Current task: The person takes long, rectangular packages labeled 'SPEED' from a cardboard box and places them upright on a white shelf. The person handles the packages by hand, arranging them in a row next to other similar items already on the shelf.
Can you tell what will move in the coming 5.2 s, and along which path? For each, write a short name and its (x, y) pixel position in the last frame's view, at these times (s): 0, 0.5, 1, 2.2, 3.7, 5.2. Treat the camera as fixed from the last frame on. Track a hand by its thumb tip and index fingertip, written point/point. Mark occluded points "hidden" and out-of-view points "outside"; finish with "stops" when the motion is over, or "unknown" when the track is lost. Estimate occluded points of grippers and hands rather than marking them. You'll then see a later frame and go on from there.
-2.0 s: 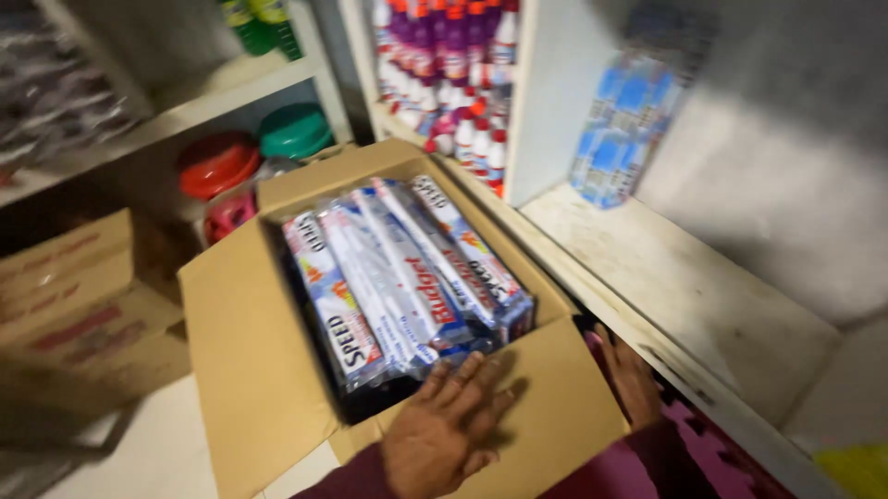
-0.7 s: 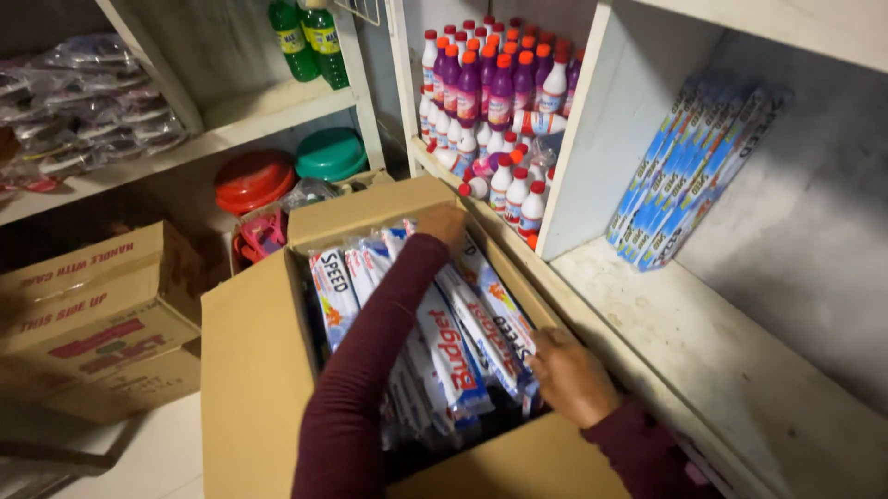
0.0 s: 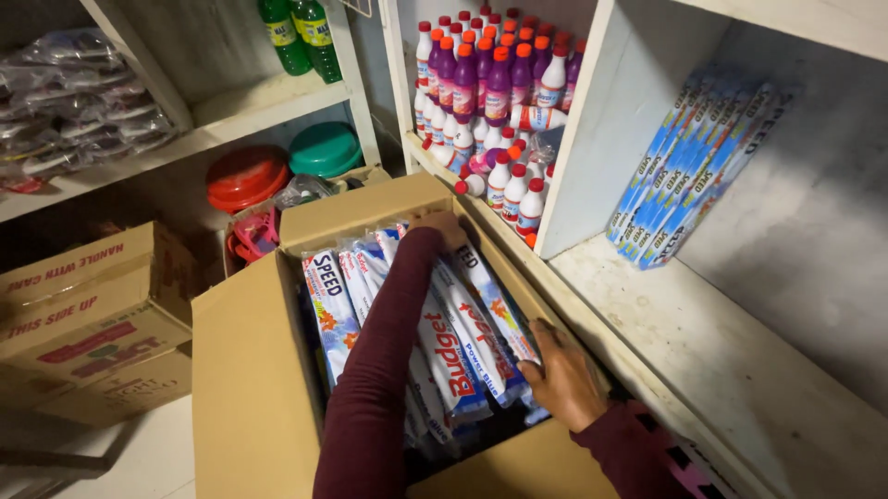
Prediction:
long blue and white SPEED package: (493, 298) (486, 283) (471, 277) (473, 282) (453, 279) (475, 297)
left hand: (461, 235)/(457, 227) (434, 203)/(441, 189) (467, 255)/(471, 260) (478, 290)/(483, 266) (460, 250)/(468, 247) (470, 276)/(471, 265)
right hand: (524, 362)/(533, 319) (523, 339)/(525, 323) (489, 326)/(494, 310) (525, 353)/(466, 340) (474, 349)/(482, 323) (492, 308)/(483, 305)

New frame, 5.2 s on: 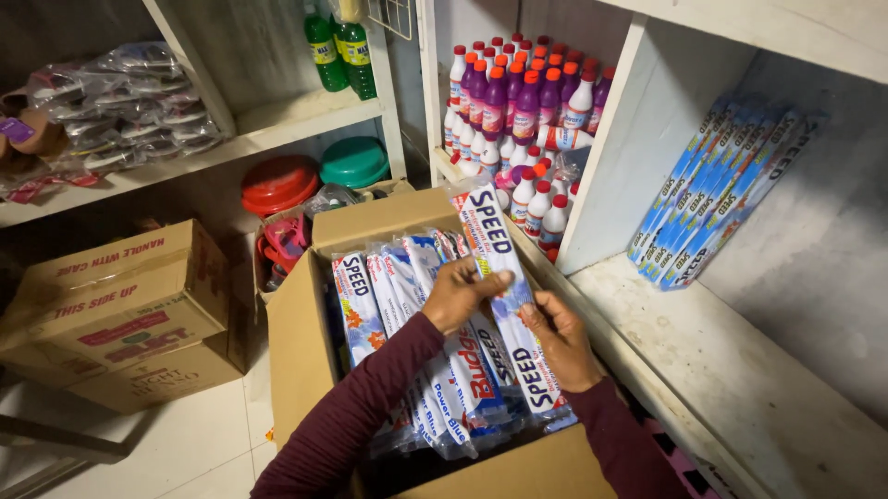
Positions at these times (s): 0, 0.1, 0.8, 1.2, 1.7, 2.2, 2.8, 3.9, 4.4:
long blue and white SPEED package: (511, 297) (504, 306) (529, 290) (562, 285) (588, 277) (611, 253) (747, 208) (752, 210) (759, 209)
left hand: (505, 279)/(506, 269) (485, 260)/(489, 256) (530, 305)/(533, 291) (544, 349)/(540, 344) (564, 378)/(557, 363) (571, 354)/(558, 343) (664, 316)/(646, 306) (683, 291)/(671, 287) (688, 291)/(670, 288)
right hand: (523, 311)/(515, 308) (520, 319)/(512, 316) (533, 317)/(529, 307) (575, 295)/(563, 290) (604, 291)/(585, 279) (572, 295)/(603, 257) (697, 250)/(741, 212) (708, 234)/(740, 216) (706, 240)/(743, 216)

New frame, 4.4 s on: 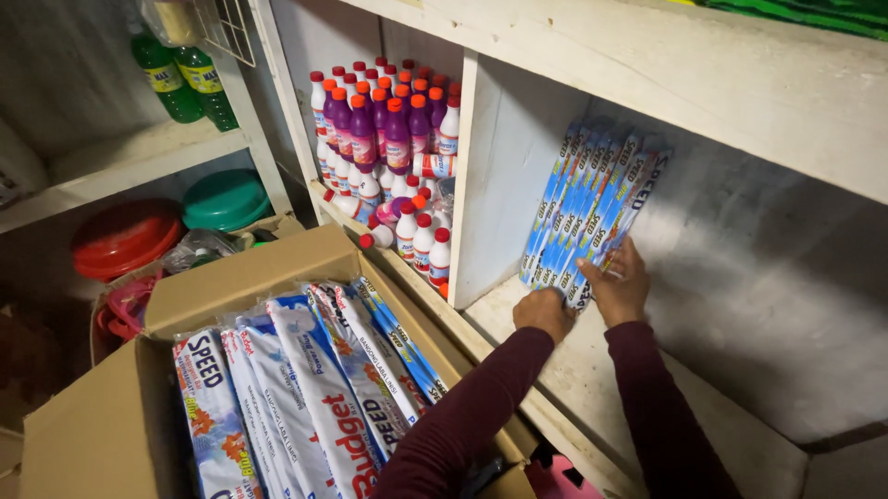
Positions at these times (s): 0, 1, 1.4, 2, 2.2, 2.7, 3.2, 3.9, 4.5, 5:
left hand: (574, 311)/(557, 309) (567, 310)/(558, 312) (565, 307)/(555, 309) (569, 317)/(555, 310) (565, 307)/(551, 305) (562, 301)/(550, 297) (560, 301)/(547, 296) (571, 290)/(528, 250) (562, 298)/(531, 259) (572, 295)/(560, 285)
right hand: (579, 262)/(607, 235) (562, 286)/(577, 270) (559, 285)/(576, 268) (559, 286)/(575, 274) (559, 287)/(576, 274) (561, 283)/(583, 269) (560, 283)/(579, 267) (569, 276)/(581, 261) (573, 275)/(592, 255) (579, 278)/(594, 256)

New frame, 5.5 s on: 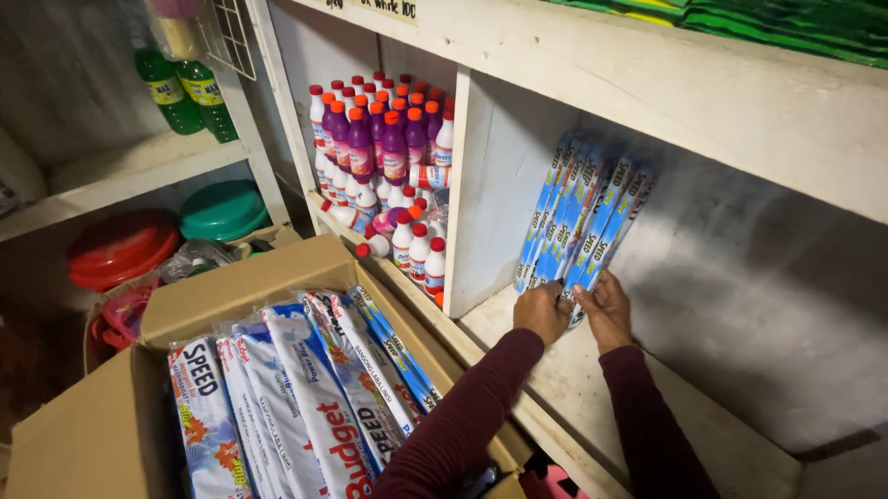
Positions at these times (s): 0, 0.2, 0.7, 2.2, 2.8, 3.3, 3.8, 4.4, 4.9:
long blue and white SPEED package: (612, 236) (611, 236) (620, 239) (611, 231) (610, 237) (608, 234) (603, 237) (533, 316) (580, 281)
left hand: (566, 303)/(559, 297) (567, 301)/(555, 295) (561, 300)/(547, 287) (594, 181)/(588, 161) (596, 178)/(593, 159) (615, 184)/(610, 167) (601, 182)/(590, 184) (571, 309)/(538, 306) (549, 320)/(546, 307)
right hand: (576, 288)/(588, 264) (574, 287)/(588, 261) (576, 291)/(598, 261) (559, 304)/(612, 255) (563, 293)/(605, 259) (567, 293)/(611, 265) (568, 298)/(593, 270) (570, 311)/(587, 282) (604, 281)/(632, 268)

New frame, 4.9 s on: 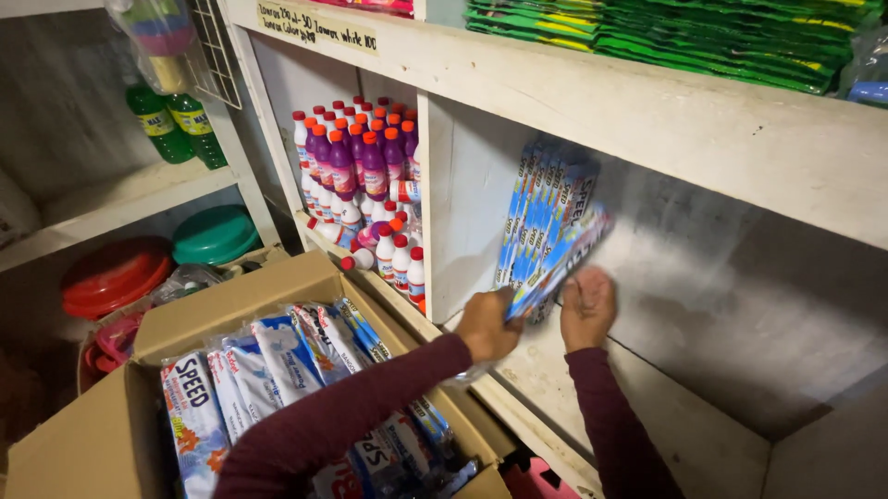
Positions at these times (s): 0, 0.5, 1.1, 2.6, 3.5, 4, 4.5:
long blue and white SPEED package: (544, 284) (564, 236) (567, 242) (571, 246) (574, 249) (575, 244) (563, 265)
left hand: (519, 321)/(516, 310) (555, 289)/(548, 268) (549, 308)/(538, 306) (525, 302)/(499, 275) (533, 303)/(501, 277) (536, 310)/(499, 278) (487, 324)/(487, 313)
right hand: (570, 284)/(593, 270) (564, 282)/(566, 266) (558, 285)/(570, 266) (541, 296)/(564, 266) (534, 300)/(558, 269) (534, 299)/(563, 267) (542, 351)/(583, 315)

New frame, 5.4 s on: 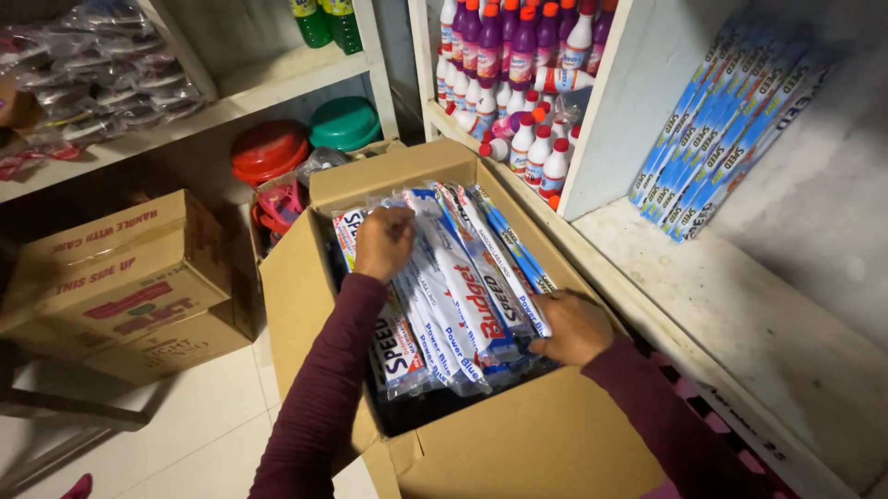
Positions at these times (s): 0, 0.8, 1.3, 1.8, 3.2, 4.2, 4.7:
long blue and white SPEED package: (516, 252) (521, 259) (516, 259) (533, 258) (715, 246) (778, 172) (771, 172)
left hand: (408, 227)/(411, 216) (402, 234)/(405, 219) (355, 219)/(353, 210) (361, 221)/(359, 214) (622, 301)/(647, 254) (718, 256)/(710, 234) (756, 273)/(734, 230)
right hand: (531, 349)/(531, 304) (561, 323)/(557, 311) (562, 317)/(560, 315) (566, 284)/(582, 275) (866, 200)/(868, 183) (881, 98)/outside (795, 186)/(790, 149)

